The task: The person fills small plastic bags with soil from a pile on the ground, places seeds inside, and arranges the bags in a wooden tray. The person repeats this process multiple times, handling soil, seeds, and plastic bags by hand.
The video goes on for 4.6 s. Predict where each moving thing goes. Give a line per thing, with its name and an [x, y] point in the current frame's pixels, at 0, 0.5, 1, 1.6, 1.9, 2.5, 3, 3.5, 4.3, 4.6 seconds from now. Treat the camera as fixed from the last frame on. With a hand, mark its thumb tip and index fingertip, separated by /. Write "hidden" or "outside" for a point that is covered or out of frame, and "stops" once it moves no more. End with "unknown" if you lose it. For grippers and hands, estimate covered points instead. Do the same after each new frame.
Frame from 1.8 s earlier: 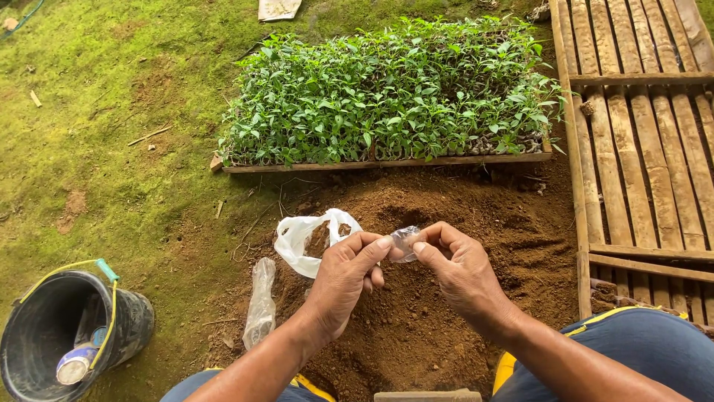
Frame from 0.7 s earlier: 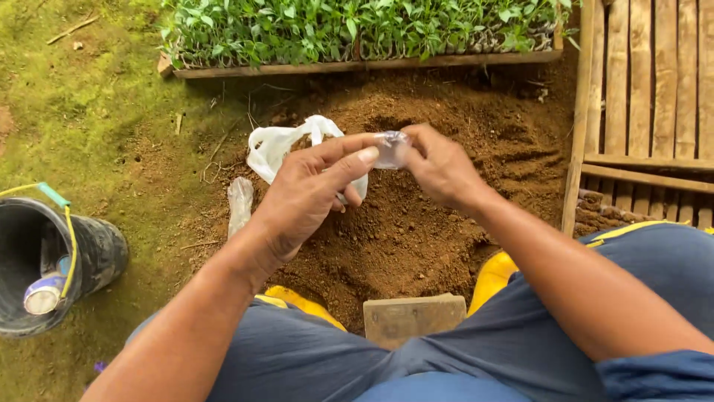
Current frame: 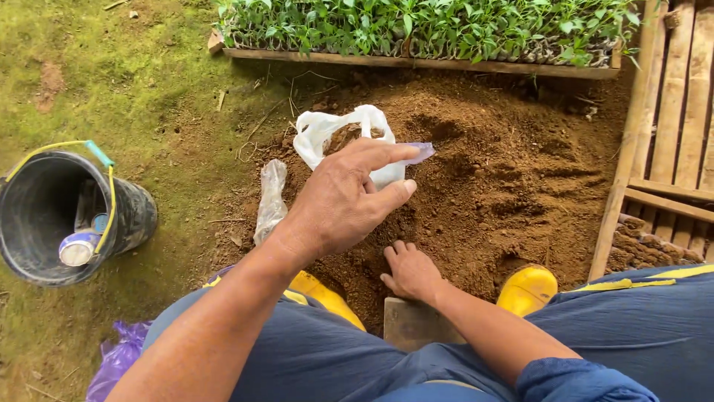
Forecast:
small clear plastic seedling bag: [418, 152] [429, 145] [470, 164] [481, 194] [483, 192] [481, 196] [469, 171] stops
left hand: [407, 181]/[420, 148] [427, 180]/[437, 150] [459, 191]/[474, 164] [468, 218]/[483, 194] [465, 219]/[484, 193] [464, 220]/[480, 198] [456, 203]/[472, 178] [460, 187]/[483, 158] [476, 204]/[475, 170] [479, 203]/[481, 175]
right hand: [383, 279]/[390, 253] [408, 216]/[399, 227] [546, 73]/[516, 103] [520, 89]/[519, 132] [513, 106]/[520, 142] [519, 96]/[496, 137] [491, 178]/[460, 134] [468, 181]/[452, 164] [455, 179]/[446, 157] [457, 181]/[440, 161]

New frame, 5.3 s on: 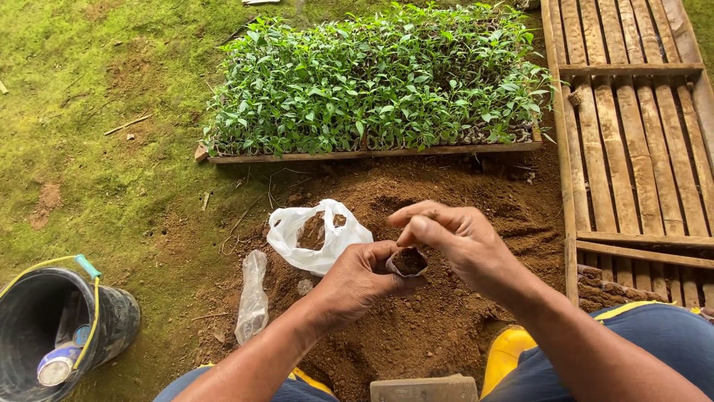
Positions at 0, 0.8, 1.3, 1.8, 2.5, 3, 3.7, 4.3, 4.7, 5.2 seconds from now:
small clear plastic seedling bag: [407, 262] [394, 250] [376, 254] [382, 247] [410, 266] [423, 280] [419, 281] [411, 266] [393, 255] [391, 249]
left hand: [419, 282]/[419, 260] [410, 268]/[410, 242] [390, 269]/[395, 246] [394, 261]/[400, 237] [423, 285]/[424, 262] [433, 300]/[430, 290] [434, 300]/[428, 285] [427, 291]/[428, 270] [410, 272]/[410, 246] [408, 267]/[408, 243]
right hand: [414, 225]/[401, 234] [418, 252]/[404, 249] [377, 351]/[377, 315] [380, 280]/[379, 298] [463, 156]/[466, 197] [423, 193]/[441, 244] [416, 203]/[437, 256] [402, 213]/[405, 255] [407, 238]/[381, 242] [417, 237]/[402, 220]

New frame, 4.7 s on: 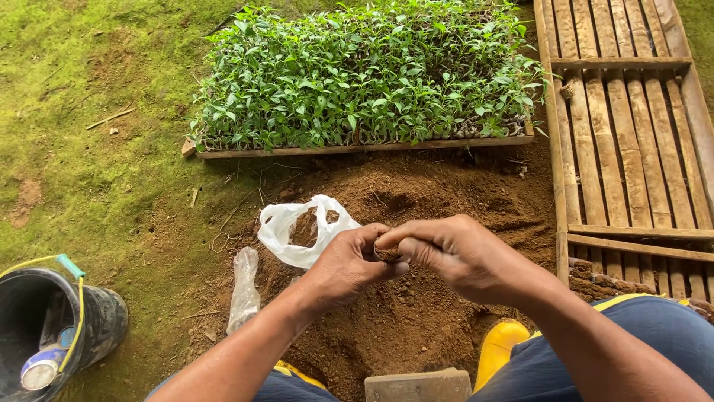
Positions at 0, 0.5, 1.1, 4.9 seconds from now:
left hand: [406, 268]/[406, 243] [405, 264]/[404, 239] [401, 274]/[399, 224] [310, 298]/[314, 265]
right hand: [404, 235]/[377, 239] [414, 233]/[398, 216] [389, 270]/[381, 237] [568, 277]/[571, 281]

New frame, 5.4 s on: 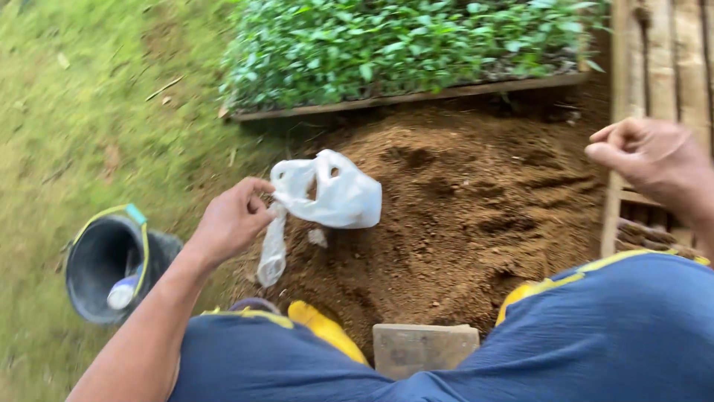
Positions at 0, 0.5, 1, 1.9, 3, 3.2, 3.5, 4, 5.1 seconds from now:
small soil-stained plastic seedling bag: [318, 237] [318, 237] [322, 234] [382, 163] [378, 167] [376, 167] stops
left hand: [279, 209]/[276, 195] [284, 233]/[287, 230] [315, 232]/[317, 235] [359, 148]/[360, 164] [348, 186]/[358, 174] [347, 190]/[362, 169] [349, 192]/[366, 172] [350, 196]/[370, 158] [355, 193]/[364, 164]
right hand: [591, 148]/[611, 165] [449, 227]/[437, 180] [417, 243]/[407, 206] [386, 176]/[379, 181] [383, 180]/[387, 193] [384, 181]/[388, 190] [383, 181]/[381, 186] [379, 184]/[378, 187] [391, 186]/[387, 187]

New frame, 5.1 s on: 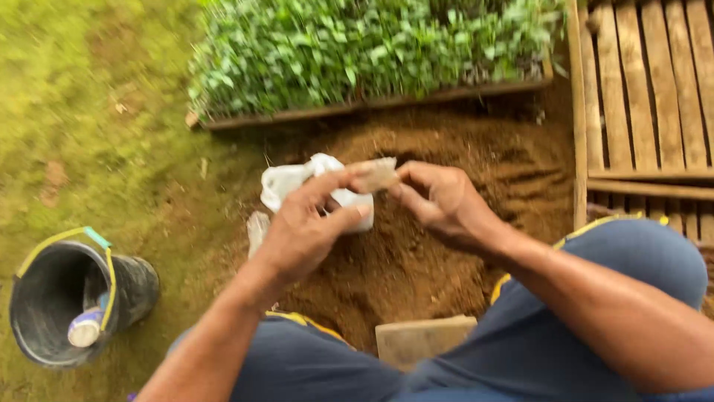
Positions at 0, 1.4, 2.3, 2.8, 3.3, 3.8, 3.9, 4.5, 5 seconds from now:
small soil-stained plastic seedling bag: [375, 175] [331, 191] [371, 201] [392, 216] stops
left hand: [369, 202]/[371, 172] [330, 241]/[332, 192] [360, 230]/[372, 210] [384, 253]/[395, 223] [384, 254]/[396, 224] [383, 255]/[395, 231] [386, 255]/[394, 229] [385, 253]/[393, 230] [382, 252]/[389, 232]
right hand: [396, 192]/[391, 193] [354, 273]/[367, 251] [393, 113]/[385, 143] [386, 132]/[391, 159] [378, 144]/[394, 178] [376, 150]/[394, 186] [377, 150]/[395, 185] [374, 161]/[393, 199] [367, 184]/[358, 203]

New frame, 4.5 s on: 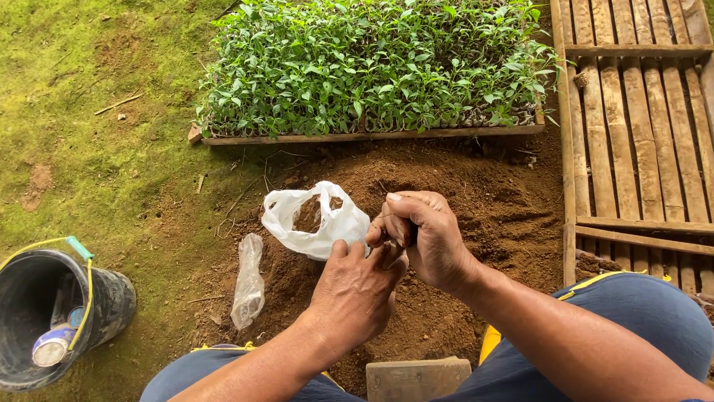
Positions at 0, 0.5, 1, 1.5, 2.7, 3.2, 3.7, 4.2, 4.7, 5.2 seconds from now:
small soil-stained plastic seedling bag: [395, 255] [393, 254] [379, 243] [379, 221] [366, 233] [355, 236] [342, 230] [394, 251] [408, 261] [390, 242]
left hand: [388, 290]/[397, 267] [385, 288]/[393, 268] [381, 275]/[384, 244] [355, 246]/[347, 211] [386, 254]/[388, 226] [373, 255]/[376, 232] [356, 252]/[360, 221] [412, 275]/[411, 247] [418, 282]/[420, 265] [407, 261]/[408, 243]
right hand: [389, 200]/[407, 238] [384, 223]/[372, 240] [382, 258]/[362, 233] [374, 234]/[370, 223] [397, 218]/[368, 206] [363, 317]/[368, 277] [361, 307]/[370, 318] [445, 132]/[443, 175] [407, 175]/[423, 222] [393, 214]/[393, 241]

